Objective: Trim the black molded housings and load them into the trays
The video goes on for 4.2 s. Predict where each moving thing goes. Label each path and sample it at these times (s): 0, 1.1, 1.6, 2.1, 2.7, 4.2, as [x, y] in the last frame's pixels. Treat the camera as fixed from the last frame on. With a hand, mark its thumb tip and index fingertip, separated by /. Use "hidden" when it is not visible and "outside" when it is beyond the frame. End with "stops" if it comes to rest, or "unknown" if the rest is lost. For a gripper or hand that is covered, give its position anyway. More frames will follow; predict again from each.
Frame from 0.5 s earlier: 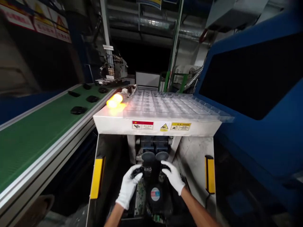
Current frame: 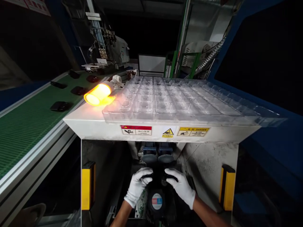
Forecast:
left hand: [152, 179]/[152, 174] outside outside unknown
right hand: [168, 176]/[164, 171] [158, 172]/[165, 181] unknown

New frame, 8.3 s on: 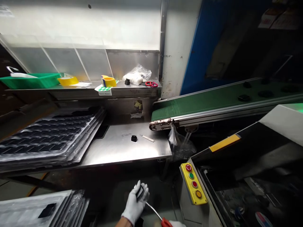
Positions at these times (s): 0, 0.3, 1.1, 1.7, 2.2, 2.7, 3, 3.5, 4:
black molded housing: [140, 192] [120, 182] [101, 146] [92, 141] [92, 141] [93, 141] [97, 143] [95, 149] [91, 149]
left hand: [140, 184]/[139, 184] [121, 182]/[122, 179] [99, 144]/[100, 141] [93, 141]/[94, 134] [94, 142]/[95, 137] [93, 144]/[96, 137] [96, 146]/[99, 137] [91, 145]/[96, 147] unknown

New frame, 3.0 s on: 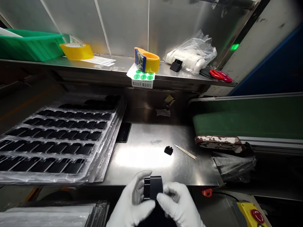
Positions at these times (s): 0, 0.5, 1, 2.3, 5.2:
black molded housing: [153, 188] [156, 210] [154, 217] [137, 194] hidden
left hand: [157, 203]/[153, 173] [151, 205]/[164, 213] unknown
right hand: [155, 197]/[163, 203] outside/[153, 178] outside/[156, 178] [139, 196]/[143, 209] [164, 145]/[165, 145]

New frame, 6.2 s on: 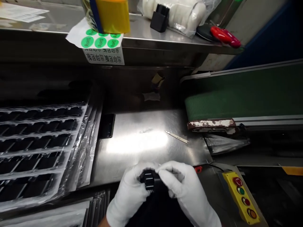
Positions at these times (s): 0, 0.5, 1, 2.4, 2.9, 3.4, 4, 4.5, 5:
black molded housing: [151, 180] [155, 185] [161, 182] [153, 197] outside [144, 205] [136, 216] outside outside
red air blow gun: [198, 170] [198, 170] [198, 170] [198, 170] [195, 183] [192, 199] [182, 180] outside outside
left hand: [162, 186]/[159, 177] [165, 185]/[159, 174] [170, 199]/[159, 162] [167, 223]/[161, 179] outside/[152, 196] [144, 217]/[147, 204] outside/[143, 213] outside outside
right hand: [156, 175]/[154, 177] [163, 188]/[164, 180] [162, 197]/[168, 198] [164, 209]/[160, 210] unknown

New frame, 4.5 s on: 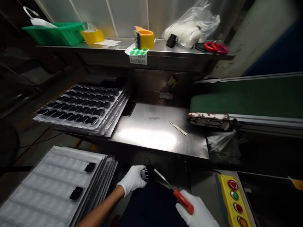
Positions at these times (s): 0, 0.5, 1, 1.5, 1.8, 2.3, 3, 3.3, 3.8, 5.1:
black molded housing: [145, 174] [156, 192] [154, 191] [150, 184] [147, 176] [145, 184] [140, 195] [153, 182] [161, 180] [125, 138]
red air blow gun: [183, 201] outside outside [188, 218] [183, 207] [176, 222] outside outside [218, 223] [184, 158]
left hand: [148, 181]/[146, 180] [159, 198]/[155, 199] [158, 198]/[155, 194] [156, 191]/[152, 189] [154, 182]/[152, 181] [150, 189]/[148, 188] [147, 193]/[148, 192] [155, 176]/[155, 177] [165, 179]/[165, 176] [129, 140]/[127, 136]
right hand: [176, 204]/[177, 206] outside outside [187, 221]/[187, 222] [182, 212]/[182, 213] [180, 226]/[179, 225] outside outside [206, 212]/[203, 207] [125, 149]/[129, 135]

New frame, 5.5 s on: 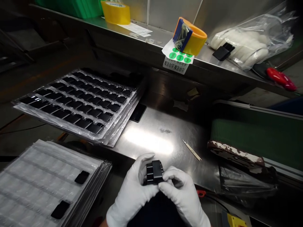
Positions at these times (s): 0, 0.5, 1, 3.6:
black molded housing: [154, 172] [163, 172] [164, 166] hidden
left hand: [161, 188]/[156, 160] [164, 177]/[168, 165] [169, 167]/[169, 162] outside
right hand: [158, 186]/[162, 187] [173, 175]/[171, 178] [165, 177]/[173, 181] outside

